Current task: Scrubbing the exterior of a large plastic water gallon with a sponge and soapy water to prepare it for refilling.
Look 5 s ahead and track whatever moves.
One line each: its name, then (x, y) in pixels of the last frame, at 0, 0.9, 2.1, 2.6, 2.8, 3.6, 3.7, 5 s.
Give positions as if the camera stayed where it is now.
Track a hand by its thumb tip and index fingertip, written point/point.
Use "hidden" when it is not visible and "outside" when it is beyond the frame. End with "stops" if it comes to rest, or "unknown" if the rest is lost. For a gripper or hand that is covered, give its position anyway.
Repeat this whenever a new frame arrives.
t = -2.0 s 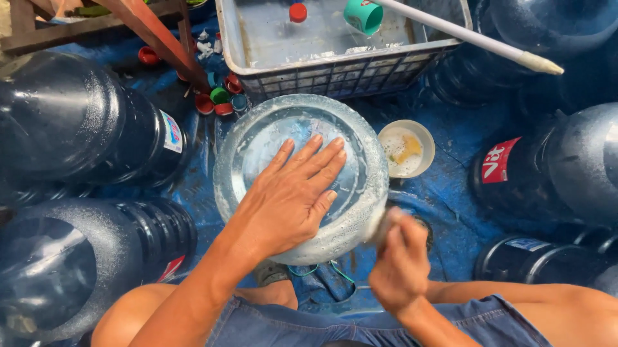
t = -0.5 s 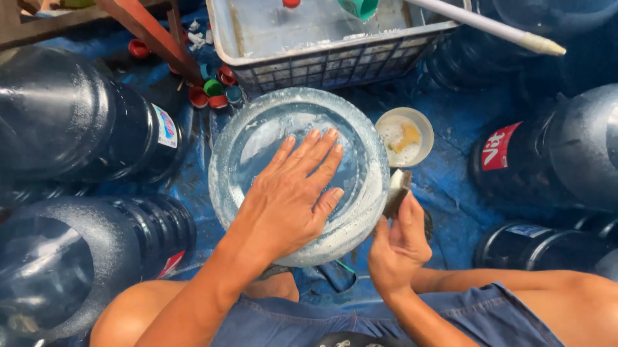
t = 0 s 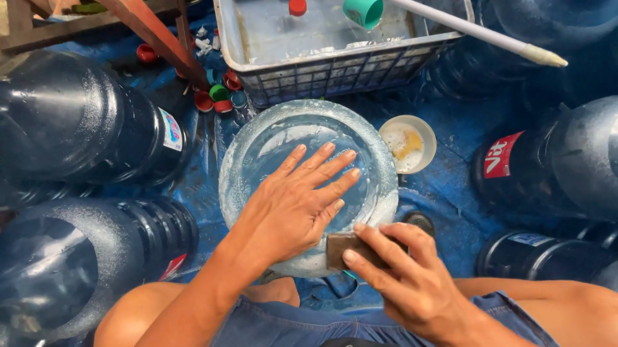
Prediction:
soapy clear plastic water gallon: (308, 188) (299, 178) (292, 178) (313, 186) (312, 187) (294, 175) (296, 178) (288, 181)
small brown scrub brush: (350, 251) (391, 206) (389, 196) (355, 229) (379, 194) (361, 243) (381, 219) (379, 214)
left hand: (341, 203)/(359, 174) (335, 189)/(335, 142) (328, 187)/(333, 145) (341, 202)/(364, 172) (338, 203)/(362, 170) (324, 188)/(326, 137) (327, 189)/(329, 141) (319, 198)/(319, 137)
right hand: (385, 267)/(352, 255) (373, 230)/(397, 209) (380, 218)/(400, 199) (389, 262)/(367, 233) (418, 228)/(390, 199) (349, 259)/(375, 247) (368, 234)/(384, 219) (374, 237)/(389, 217)

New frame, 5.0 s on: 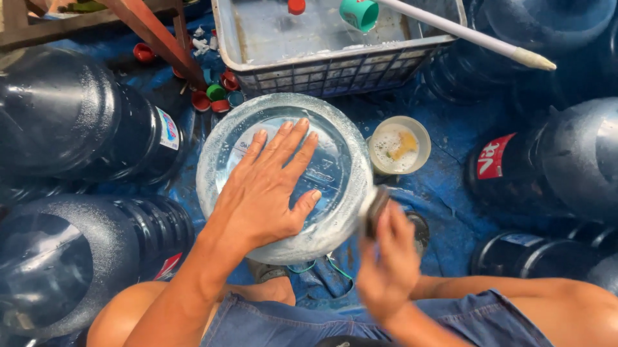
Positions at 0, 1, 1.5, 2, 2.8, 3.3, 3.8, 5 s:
soapy clear plastic water gallon: (285, 178) (288, 177) (283, 174) (291, 181) (279, 174) (288, 185) (294, 189) (284, 181)
small brown scrub brush: (374, 211) (378, 211) (347, 218) (366, 185) (344, 243) (358, 192) (362, 191) (347, 228)
left hand: (315, 195)/(315, 135) (325, 198)/(336, 153) (314, 199)/(332, 156) (321, 205)/(335, 155) (313, 200)/(317, 139) (315, 205)/(333, 160) (319, 208)/(337, 161) (314, 198)/(326, 147)
right hand: (368, 234)/(383, 214) (371, 230)/(390, 211) (371, 244)/(358, 220) (395, 215)/(375, 188) (341, 253)/(352, 247) (387, 215)/(369, 193) (388, 244)/(371, 194) (366, 249)/(358, 228)

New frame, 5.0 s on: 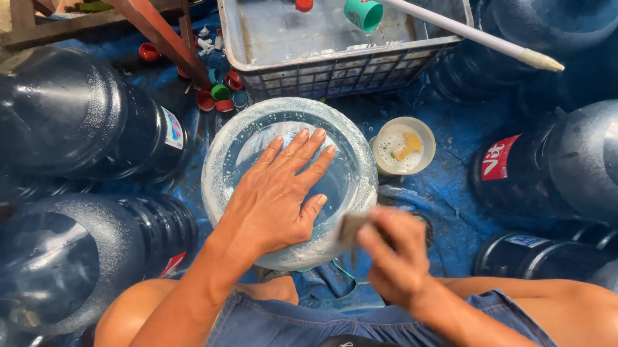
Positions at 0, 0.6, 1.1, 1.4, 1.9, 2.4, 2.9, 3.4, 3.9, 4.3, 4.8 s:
soapy clear plastic water gallon: (290, 183) (292, 190) (283, 180) (278, 176) (280, 177) (265, 169) (275, 176) (286, 182) (280, 178) (277, 178) (282, 185)
small brown scrub brush: (353, 230) (344, 244) (368, 223) (350, 239) (377, 191) (335, 232) (334, 208) (362, 180) (375, 182) (368, 205) (333, 225)
left hand: (320, 200)/(332, 149) (321, 209)/(339, 165) (312, 184)/(329, 151) (306, 184)/(326, 154) (306, 191)/(333, 157) (298, 175)/(315, 134) (309, 192)/(322, 143) (316, 197)/(338, 161) (308, 188)/(331, 155) (305, 192)/(329, 158) (309, 197)/(338, 173)
right hand: (372, 252)/(364, 231) (372, 268)/(355, 248) (362, 241)/(381, 223) (345, 257)/(363, 242) (372, 214)/(387, 189) (343, 241)/(352, 228) (370, 236)/(342, 212) (406, 198)/(371, 184) (379, 211)/(387, 179) (366, 230)/(381, 208) (380, 260)/(343, 225)

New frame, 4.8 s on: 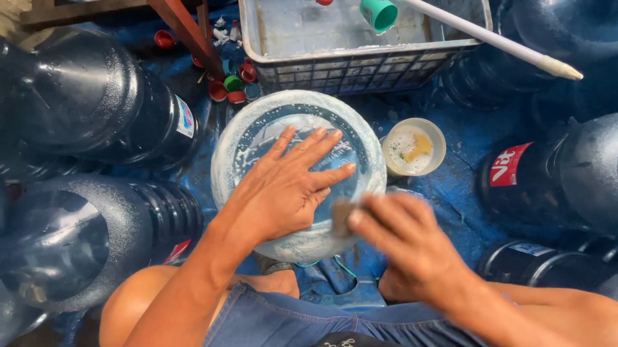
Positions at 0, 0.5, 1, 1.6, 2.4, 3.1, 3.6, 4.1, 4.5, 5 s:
soapy clear plastic water gallon: (298, 175) (298, 179) (293, 176) (285, 168) (275, 159) (277, 158) (287, 165) (297, 174) (293, 168) (283, 163)
small brown scrub brush: (347, 218) (392, 156) (353, 231) (377, 195) (359, 202) (315, 240) (350, 217) (388, 155) (388, 169) (353, 227)
left hand: (324, 189)/(355, 167) (324, 198)/(347, 155) (320, 192)/(335, 137) (337, 182)/(330, 132) (326, 167)/(320, 122) (326, 164)/(321, 118) (327, 179)/(345, 148) (333, 187)/(345, 146) (328, 174)/(338, 136) (317, 165)/(327, 131)
right hand: (392, 256)/(358, 218) (411, 186)/(398, 158) (374, 253)/(362, 234) (359, 216)/(386, 200) (352, 222)/(367, 205) (327, 247)/(312, 246) (375, 240)/(355, 219) (418, 188)/(386, 149) (389, 196)/(397, 162) (352, 246)/(367, 225)

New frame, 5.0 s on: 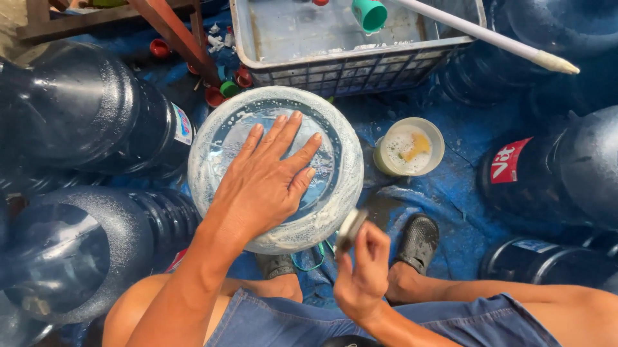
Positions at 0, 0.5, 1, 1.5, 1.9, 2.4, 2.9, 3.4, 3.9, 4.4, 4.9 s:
soapy clear plastic water gallon: (276, 171) (274, 173) (279, 179) (293, 191) (296, 193) (289, 188) (251, 178) (295, 198) (279, 191) (228, 168) (248, 172)
small brown scrub brush: (350, 231) (347, 228) (369, 157) (216, 173) (199, 183) (306, 96) (351, 174) (228, 122) (259, 100) (299, 228) (412, 114)
left hand: (310, 172)/(319, 137) (310, 184)/(315, 132) (316, 192)/(328, 148) (332, 199)/(329, 189) (338, 200)/(347, 162) (330, 193)/(339, 153) (289, 173)/(292, 132) (339, 200)/(348, 162) (322, 186)/(328, 144) (243, 129)/(225, 97) (267, 169)/(244, 127)
right hand: (349, 250)/(363, 229) (363, 242)/(353, 227) (394, 188)/(373, 150) (266, 164)/(208, 173) (213, 186)/(193, 188) (347, 98)/(288, 84) (358, 200)/(362, 169) (236, 114)/(220, 127) (304, 103)/(240, 93) (307, 241)/(303, 228) (422, 140)/(422, 105)

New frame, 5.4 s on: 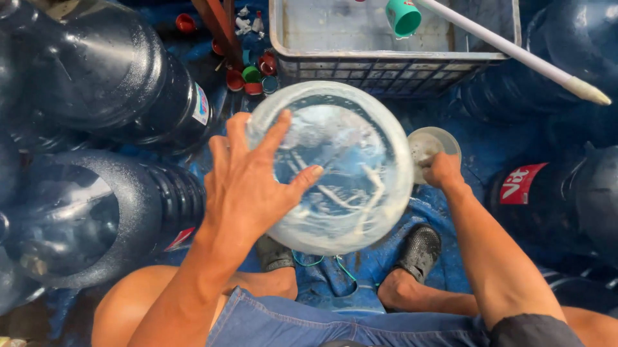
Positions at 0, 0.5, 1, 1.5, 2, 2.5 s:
soapy clear plastic water gallon: (326, 168) (351, 158) (359, 176) (367, 180) (371, 179) (364, 170)
small brown scrub brush: (425, 164) (406, 156) (359, 187) (392, 112) (348, 161) (436, 154)
left hand: (316, 168)/(286, 115) (320, 147)/(315, 107) (308, 162)/(313, 118) (330, 166)/(324, 116) (319, 162)/(312, 115) (314, 157)/(319, 116)
right hand: (429, 171)/(419, 165) (448, 196)/(408, 149) (403, 211)/(361, 187) (402, 152)/(389, 118) (377, 197)/(344, 169) (461, 193)/(434, 160)

